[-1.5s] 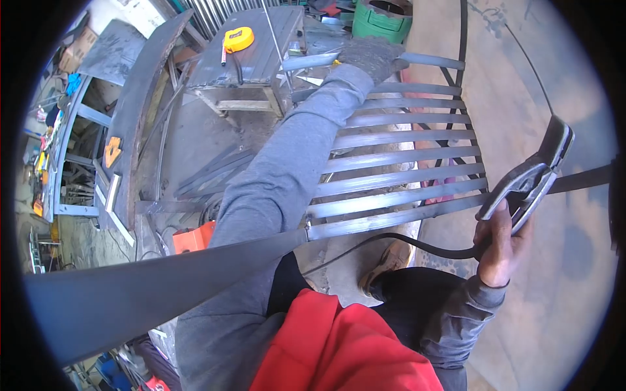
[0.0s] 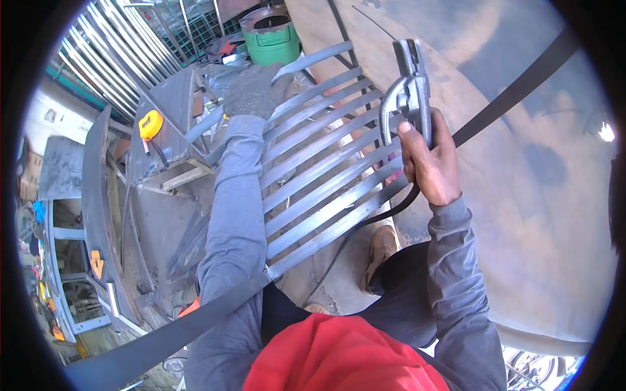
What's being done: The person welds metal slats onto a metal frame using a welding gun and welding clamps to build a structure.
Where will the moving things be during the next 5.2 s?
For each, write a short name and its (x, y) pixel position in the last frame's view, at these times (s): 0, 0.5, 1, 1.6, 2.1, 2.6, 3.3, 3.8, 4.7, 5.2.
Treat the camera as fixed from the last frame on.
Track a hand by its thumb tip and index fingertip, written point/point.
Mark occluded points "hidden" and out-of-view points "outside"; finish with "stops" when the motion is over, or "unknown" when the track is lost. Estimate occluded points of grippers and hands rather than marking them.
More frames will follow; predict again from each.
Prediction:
welding electrode holder with black cable: (413, 98) (416, 92) (423, 93) (423, 92) (401, 91) (359, 99) (276, 95) (276, 104) (292, 104) (292, 104)
flat grey metal slat: (269, 76) (269, 80) (262, 84) (262, 82) (262, 91) (197, 233) (206, 264) (216, 269) hidden hidden
left hand: (287, 77)/(278, 65) (288, 79)/(278, 65) (286, 78)/(276, 65) (286, 77)/(279, 66) (288, 86)/(281, 76) (207, 238)/(201, 222) (205, 266)/(201, 262) (214, 271)/(212, 268) (166, 128)/(148, 120) (160, 136)/(143, 130)
right hand: (403, 123)/(405, 121) (415, 120)/(417, 105) (420, 119)/(423, 112) (418, 122)/(423, 114) (397, 126)/(402, 112) (359, 128)/(371, 110) (282, 102)/(295, 86) (281, 114)/(303, 90) (424, 205)/(422, 188) (434, 203)/(430, 188)

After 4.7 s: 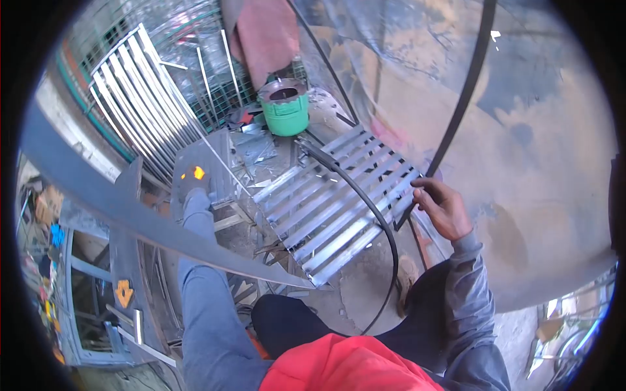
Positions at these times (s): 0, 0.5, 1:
left hand: (210, 176)/(192, 168) (205, 181)/(189, 175) (200, 187)/(183, 165)

